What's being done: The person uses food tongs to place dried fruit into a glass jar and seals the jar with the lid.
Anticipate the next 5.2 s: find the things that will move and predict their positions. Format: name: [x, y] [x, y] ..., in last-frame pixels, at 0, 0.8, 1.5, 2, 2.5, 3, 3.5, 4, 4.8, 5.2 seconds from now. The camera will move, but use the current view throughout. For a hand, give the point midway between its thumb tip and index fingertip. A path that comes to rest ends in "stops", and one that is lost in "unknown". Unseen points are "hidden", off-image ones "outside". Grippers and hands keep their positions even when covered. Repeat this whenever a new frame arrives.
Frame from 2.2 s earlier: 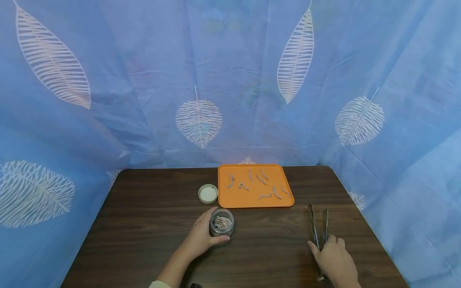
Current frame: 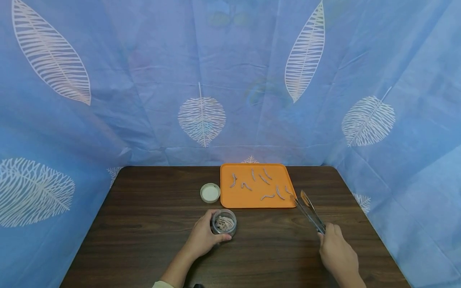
metal food tongs: [310, 214] [297, 210] [297, 209] [297, 208] [298, 209] [298, 208] [292, 208] [284, 207] [272, 212] [265, 218]
dried fruit strip: [278, 193] [278, 193] [278, 191] [279, 189] [278, 190] [277, 189] [270, 189] [260, 189] [245, 195] [236, 201]
right hand: [329, 232] [316, 222] [316, 222] [316, 221] [316, 223] [317, 221] [312, 221] [304, 222] [294, 225] [287, 230]

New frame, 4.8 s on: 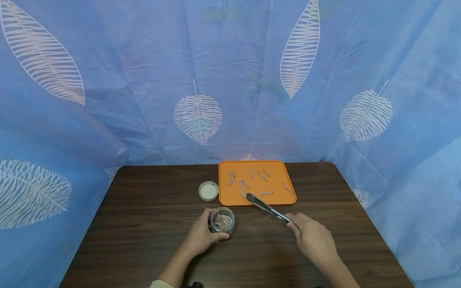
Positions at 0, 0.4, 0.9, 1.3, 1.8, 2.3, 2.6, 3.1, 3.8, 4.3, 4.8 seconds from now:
metal food tongs: [269, 210] [263, 215] [256, 224] [255, 226] [252, 229] [252, 224] [259, 214] [268, 207] [279, 200] [296, 192] [300, 193]
dried fruit strip: [243, 193] [234, 199] [226, 211] stops
right hand: [291, 222] [285, 227] [280, 234] [278, 236] [275, 239] [276, 235] [281, 227] [286, 222] [298, 214] [313, 204] [317, 204]

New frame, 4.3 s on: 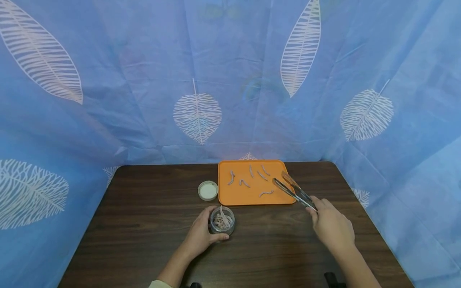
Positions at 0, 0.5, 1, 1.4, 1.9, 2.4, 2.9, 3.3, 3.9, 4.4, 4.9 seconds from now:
metal food tongs: [296, 192] [300, 193] [300, 194] [299, 194] [299, 194] [300, 195] [299, 195] [300, 198] [293, 199] [283, 201] [268, 208]
dried fruit strip: [287, 187] [287, 187] [287, 187] [286, 186] [285, 186] [286, 187] [284, 187] [284, 188] [279, 190] [269, 193] [253, 202]
right hand: [313, 204] [318, 204] [317, 206] [316, 205] [317, 205] [317, 205] [315, 207] [314, 208] [309, 212] [301, 215] [286, 220]

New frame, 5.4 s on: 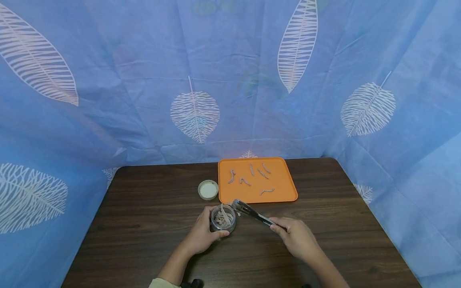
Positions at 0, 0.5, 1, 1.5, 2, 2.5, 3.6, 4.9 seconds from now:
metal food tongs: [255, 214] [249, 215] [241, 215] [238, 216] [242, 217] [250, 209] [271, 195] [289, 197]
dried fruit strip: [237, 211] [229, 213] [224, 215] [222, 217] hidden hidden hidden hidden
right hand: [276, 224] [271, 224] [264, 224] [260, 224] [260, 225] [266, 217] [284, 201] [304, 204]

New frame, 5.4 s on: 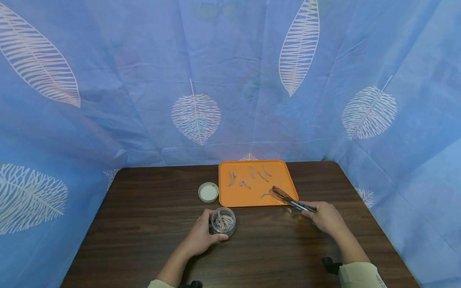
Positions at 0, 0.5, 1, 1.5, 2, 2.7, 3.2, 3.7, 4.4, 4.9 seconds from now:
metal food tongs: [292, 201] [292, 200] [291, 198] [290, 198] [288, 200] [282, 203] [275, 204] [265, 210] [259, 215] [252, 218]
dried fruit strip: [267, 194] [267, 189] [269, 188] [268, 188] [266, 189] [259, 193] [250, 197] [239, 204] [230, 212] [224, 215]
right hand: [306, 208] [307, 208] [308, 208] [308, 208] [306, 209] [302, 213] [295, 213] [287, 217] [279, 220] [273, 222]

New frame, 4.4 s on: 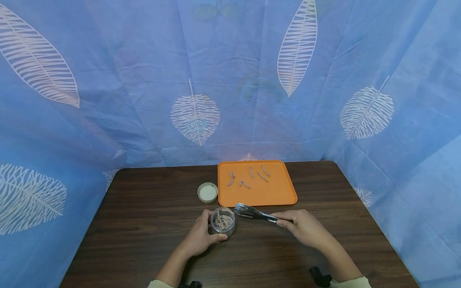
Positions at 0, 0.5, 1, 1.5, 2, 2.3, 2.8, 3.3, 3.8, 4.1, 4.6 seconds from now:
metal food tongs: [258, 214] [251, 217] [251, 214] [257, 206] [265, 199] [271, 194] [279, 182] [286, 176] [285, 181] stops
right hand: [279, 219] [272, 221] [271, 218] [273, 213] [281, 207] [287, 204] [294, 192] [300, 185] [299, 189] stops

